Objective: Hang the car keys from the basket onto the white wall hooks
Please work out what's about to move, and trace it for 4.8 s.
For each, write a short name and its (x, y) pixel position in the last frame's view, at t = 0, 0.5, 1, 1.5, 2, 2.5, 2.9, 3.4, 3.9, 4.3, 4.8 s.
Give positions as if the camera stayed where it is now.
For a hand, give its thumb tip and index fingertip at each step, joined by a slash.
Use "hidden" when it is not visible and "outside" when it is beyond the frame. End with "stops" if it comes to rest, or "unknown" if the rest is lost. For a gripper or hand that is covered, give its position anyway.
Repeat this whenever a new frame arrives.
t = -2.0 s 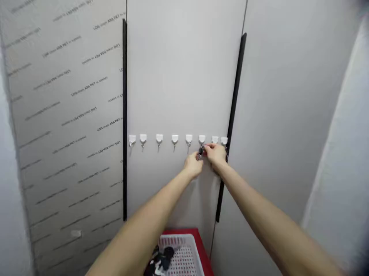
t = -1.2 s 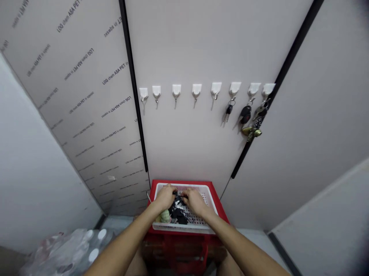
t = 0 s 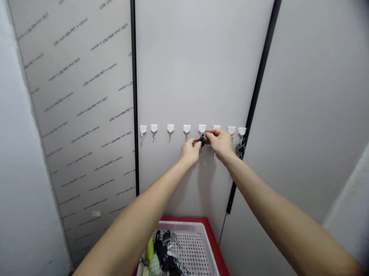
bunch of wide black car keys: (202, 139) (202, 148) stops
bunch of oval black keys on a ring: hidden hidden (166, 237) (166, 235) (177, 203) (180, 148) (182, 149) (185, 148) stops
black keys with silver clip: hidden hidden hidden hidden hidden hidden hidden (169, 260) (179, 259) (177, 223) (171, 159)
left hand: (199, 142)/(200, 140) (187, 172)/(187, 166) (160, 234)/(165, 229) (162, 236)/(166, 232) (176, 206)/(181, 199) (182, 150)/(184, 149) (181, 153)/(181, 150) (155, 228)/(159, 224) (174, 248)/(179, 239) (180, 214)/(183, 220) (170, 149)/(171, 156)
right hand: (206, 133)/(204, 133) (209, 152)/(206, 147) (172, 236)/(165, 229) (170, 232)/(168, 237) (179, 194)/(179, 199) (186, 140)/(185, 143) (189, 142)/(187, 142) (174, 269)/(170, 259) (188, 246)/(183, 247) (180, 206)/(178, 204) (169, 143)/(171, 142)

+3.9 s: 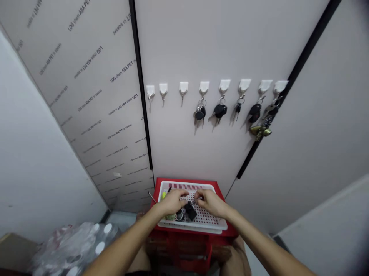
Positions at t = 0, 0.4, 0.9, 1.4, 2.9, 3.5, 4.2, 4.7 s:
black keys with silver clip: (191, 209) (190, 184) (183, 124) (181, 123) stops
bunch of small black and silver keys: hidden hidden hidden hidden (181, 199) (181, 187) (176, 175) (162, 148)
left hand: (186, 202)/(191, 195) (193, 176)/(196, 181) (184, 111)/(185, 118) (181, 116)/(183, 117) (174, 203)/(178, 204) (179, 199)/(184, 189) (173, 164)/(176, 167) (154, 141)/(157, 138)
right hand: (199, 201)/(195, 202) (194, 169)/(191, 167) (183, 101)/(185, 101) (184, 107)/(184, 102) (190, 196)/(184, 193) (185, 187)/(184, 187) (177, 173)/(178, 174) (163, 140)/(166, 144)

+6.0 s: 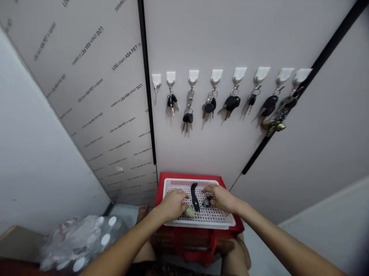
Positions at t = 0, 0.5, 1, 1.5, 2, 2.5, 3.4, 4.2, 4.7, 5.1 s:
keychain with black strap and green charms: (191, 209) (195, 204) (194, 212) (184, 184) (161, 132) (163, 143) (158, 130) (158, 130) (158, 130) (158, 139)
left hand: (187, 206)/(190, 201) (194, 211)/(190, 207) (192, 210)/(189, 208) (193, 183)/(195, 184) (157, 106)/(163, 120) (168, 124)/(169, 129) (214, 105)/(190, 74) (227, 97)/(193, 63) (211, 107)/(187, 77) (160, 114)/(157, 111)
right hand: (213, 201)/(201, 194) (194, 196)/(196, 193) (196, 199)/(190, 193) (184, 172)/(187, 169) (148, 91)/(150, 93) (155, 107)/(155, 107) (229, 95)/(260, 48) (234, 105)/(260, 64) (210, 110)/(226, 75) (176, 101)/(178, 90)

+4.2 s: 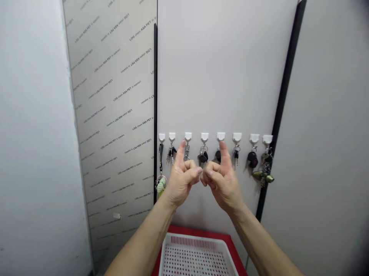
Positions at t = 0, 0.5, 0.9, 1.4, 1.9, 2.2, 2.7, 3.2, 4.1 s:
black keys with silver clip: (187, 153) (187, 153) (187, 153) (187, 153) (187, 153) (187, 153) (188, 158) (193, 164) hidden
bunch of small black and silver keys: (172, 153) (172, 153) (172, 153) (168, 141) (199, 232) (199, 262) hidden hidden hidden
keychain with black strap and green charms: (161, 182) (161, 182) (160, 185) (154, 171) (173, 235) (175, 252) outside stops
left hand: (201, 167)/(183, 142) (193, 171)/(180, 147) (163, 162)/(161, 160) (156, 137)/(160, 139) (175, 197)/(177, 203) (177, 225)/(178, 231) (192, 165)/(187, 158) (196, 161)/(197, 163) (226, 157)/(221, 156)
right hand: (209, 170)/(222, 144) (194, 171)/(204, 146) (175, 156)/(176, 147) (169, 132)/(167, 134) (196, 214)/(197, 221) (205, 255)/(202, 262) (204, 157)/(206, 153) (204, 153)/(202, 155) (241, 152)/(239, 151)

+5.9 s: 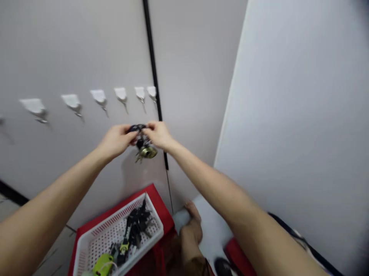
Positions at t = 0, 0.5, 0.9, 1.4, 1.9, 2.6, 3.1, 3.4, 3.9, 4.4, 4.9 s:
large black car keys on a ring: (135, 130) (136, 187) (136, 225) hidden hidden hidden hidden hidden (128, 228) (124, 217) (124, 202)
keychain with brass ornament: (147, 150) (139, 213) (143, 211) (139, 217) (141, 217) stops
right hand: (144, 129)/(143, 133) (144, 214)/(141, 210) (145, 222)/(141, 221) (145, 223)/(140, 231) (124, 196)/(128, 210) (103, 149)/(105, 176) (107, 156)/(111, 182) (123, 207)/(133, 212) (134, 228)/(128, 226) (120, 211)/(124, 212) (116, 195)/(124, 196)

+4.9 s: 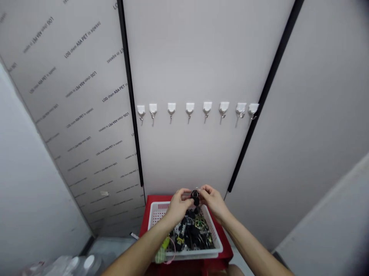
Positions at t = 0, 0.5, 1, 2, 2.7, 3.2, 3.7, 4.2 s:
small black-headed keys on a ring: hidden hidden hidden hidden hidden (198, 192) (233, 133) (241, 125)
large black car keys on a ring: (195, 198) (199, 194) (231, 156) (248, 133) stops
left hand: (193, 201)/(192, 193) (197, 186)/(198, 187) (228, 148)/(228, 143) (197, 191)/(197, 187) (182, 222)/(185, 217) (198, 192)/(203, 188) (229, 143)/(227, 136) (239, 143)/(235, 133)
right hand: (196, 188)/(200, 193) (202, 191)/(202, 190) (240, 144)/(238, 148) (220, 186)/(214, 185) (190, 212)/(189, 212) (199, 185)/(200, 187) (237, 127)/(238, 128) (248, 121)/(244, 119)

